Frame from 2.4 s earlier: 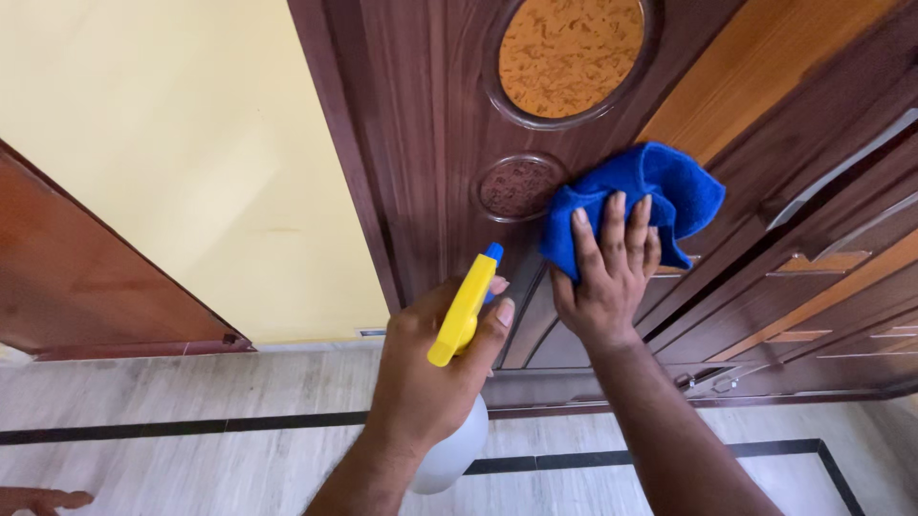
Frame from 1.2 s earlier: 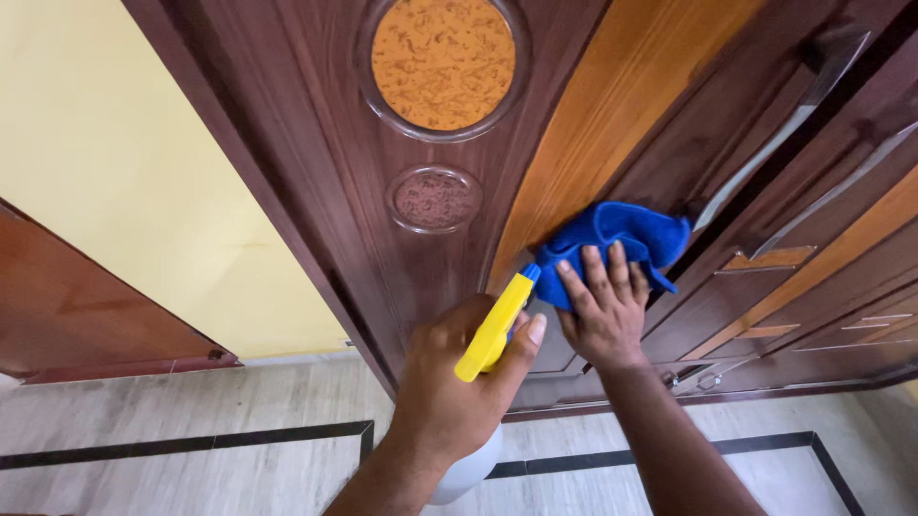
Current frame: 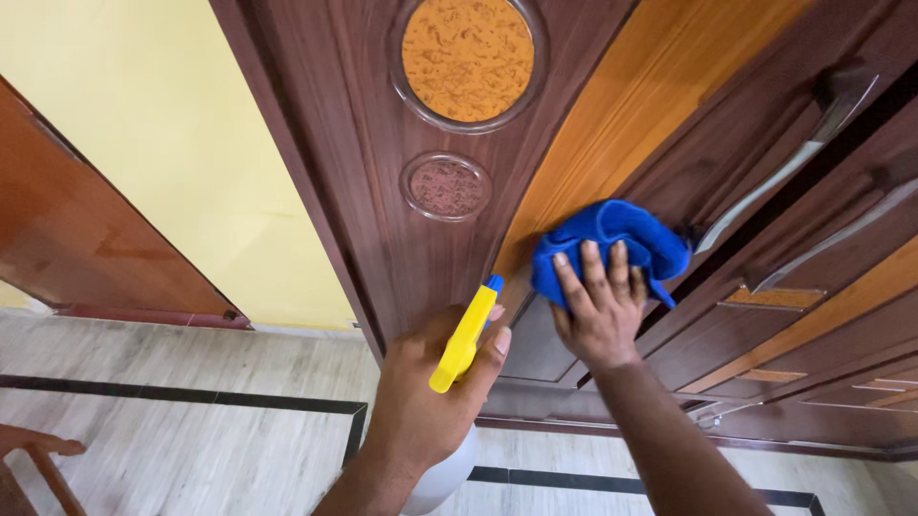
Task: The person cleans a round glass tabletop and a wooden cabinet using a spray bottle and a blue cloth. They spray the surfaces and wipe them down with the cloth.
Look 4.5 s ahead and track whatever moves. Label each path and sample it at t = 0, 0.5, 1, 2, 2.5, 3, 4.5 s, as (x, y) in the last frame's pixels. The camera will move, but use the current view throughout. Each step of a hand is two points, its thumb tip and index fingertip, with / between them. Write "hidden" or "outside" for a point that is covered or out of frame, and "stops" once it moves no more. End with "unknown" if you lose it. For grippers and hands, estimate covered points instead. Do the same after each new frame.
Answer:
blue cloth: (612, 247) (556, 261) (519, 223) (408, 268) (408, 248) (411, 286) (392, 282)
spray bottle with yellow nozzle: (452, 397) (359, 389) (291, 386) (262, 393) (261, 395) (254, 392) (267, 391)
left hand: (504, 337)/(494, 314) (408, 332)/(408, 330) (336, 333)/(339, 324) (302, 342)/(306, 323) (300, 350)/(306, 335) (294, 345)/(298, 329) (304, 345)/(310, 331)
right hand: (553, 292)/(555, 257) (525, 309)/(509, 275) (467, 274)/(465, 234) (399, 320)/(362, 281) (387, 297)/(364, 263) (402, 328)/(370, 298) (379, 322)/(347, 294)

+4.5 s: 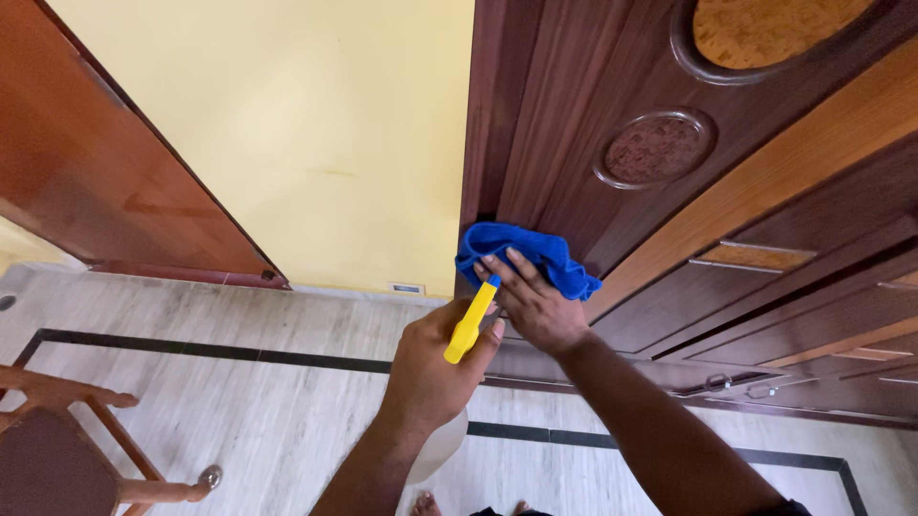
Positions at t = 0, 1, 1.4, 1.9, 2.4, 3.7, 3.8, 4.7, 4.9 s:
blue cloth: (526, 258) (540, 273) (568, 286) (572, 268) (609, 271) (644, 272) (638, 282) (687, 290) (715, 309)
spray bottle with yellow nozzle: (455, 376) (462, 376) (460, 380) (470, 379) (474, 371) (607, 389) (618, 391) (683, 398) (713, 406)
left hand: (498, 327)/(489, 312) (508, 330)/(498, 316) (503, 327)/(487, 335) (523, 332)/(501, 339) (529, 326)/(508, 328) (663, 339)/(635, 322) (673, 340)/(643, 322) (738, 346)/(701, 332) (768, 351)/(732, 338)
right hand: (506, 299)/(480, 269) (541, 316)/(506, 296) (563, 328)/(527, 298) (553, 310)/(525, 277) (593, 315)/(562, 282) (621, 318)/(602, 283) (620, 328)/(599, 292) (670, 333)/(651, 304) (696, 344)/(669, 318)

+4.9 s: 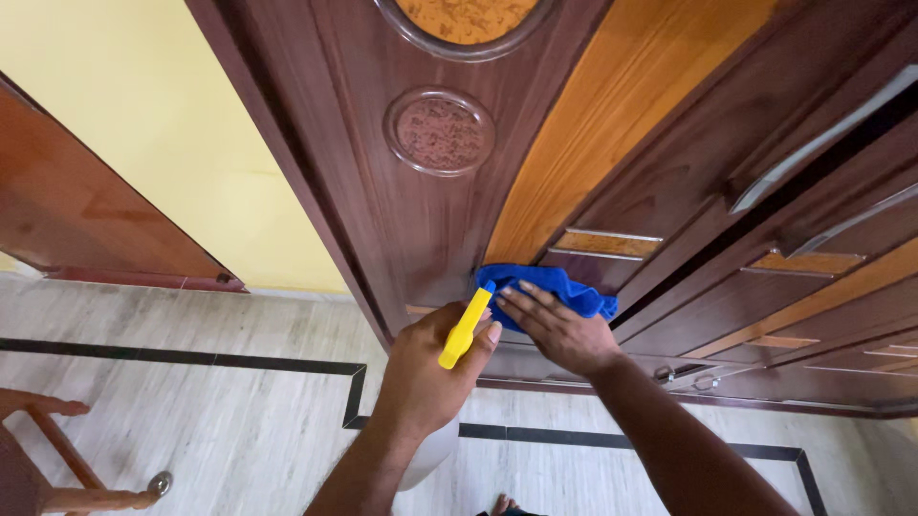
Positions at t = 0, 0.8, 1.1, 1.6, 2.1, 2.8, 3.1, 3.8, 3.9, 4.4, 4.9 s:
blue cloth: (546, 291) (593, 283) (623, 289) (621, 275) (672, 265) (685, 268) (670, 254) (651, 243) (632, 240) (609, 238) (561, 215)
spray bottle with yellow nozzle: (448, 381) (538, 400) (545, 406) (593, 412) (642, 413) (680, 412) (630, 392) (501, 368) (489, 363) (417, 341) (375, 347)
left hand: (496, 328)/(485, 317) (595, 348)/(573, 339) (601, 345)/(575, 358) (649, 359)/(618, 355) (698, 357)/(663, 358) (746, 365)/(705, 354) (698, 358)/(650, 365) (546, 335)/(528, 309) (534, 328)/(519, 306) (477, 296)/(463, 309) (441, 303)/(435, 284)
right hand: (533, 325)/(502, 301) (575, 321)/(557, 295) (601, 326)/(585, 297) (592, 315)/(584, 284) (640, 305)/(639, 271) (647, 310)/(655, 272) (623, 300)/(631, 259) (587, 274)/(614, 242) (570, 272)/(595, 239) (554, 270)/(574, 237) (504, 252)/(524, 214)

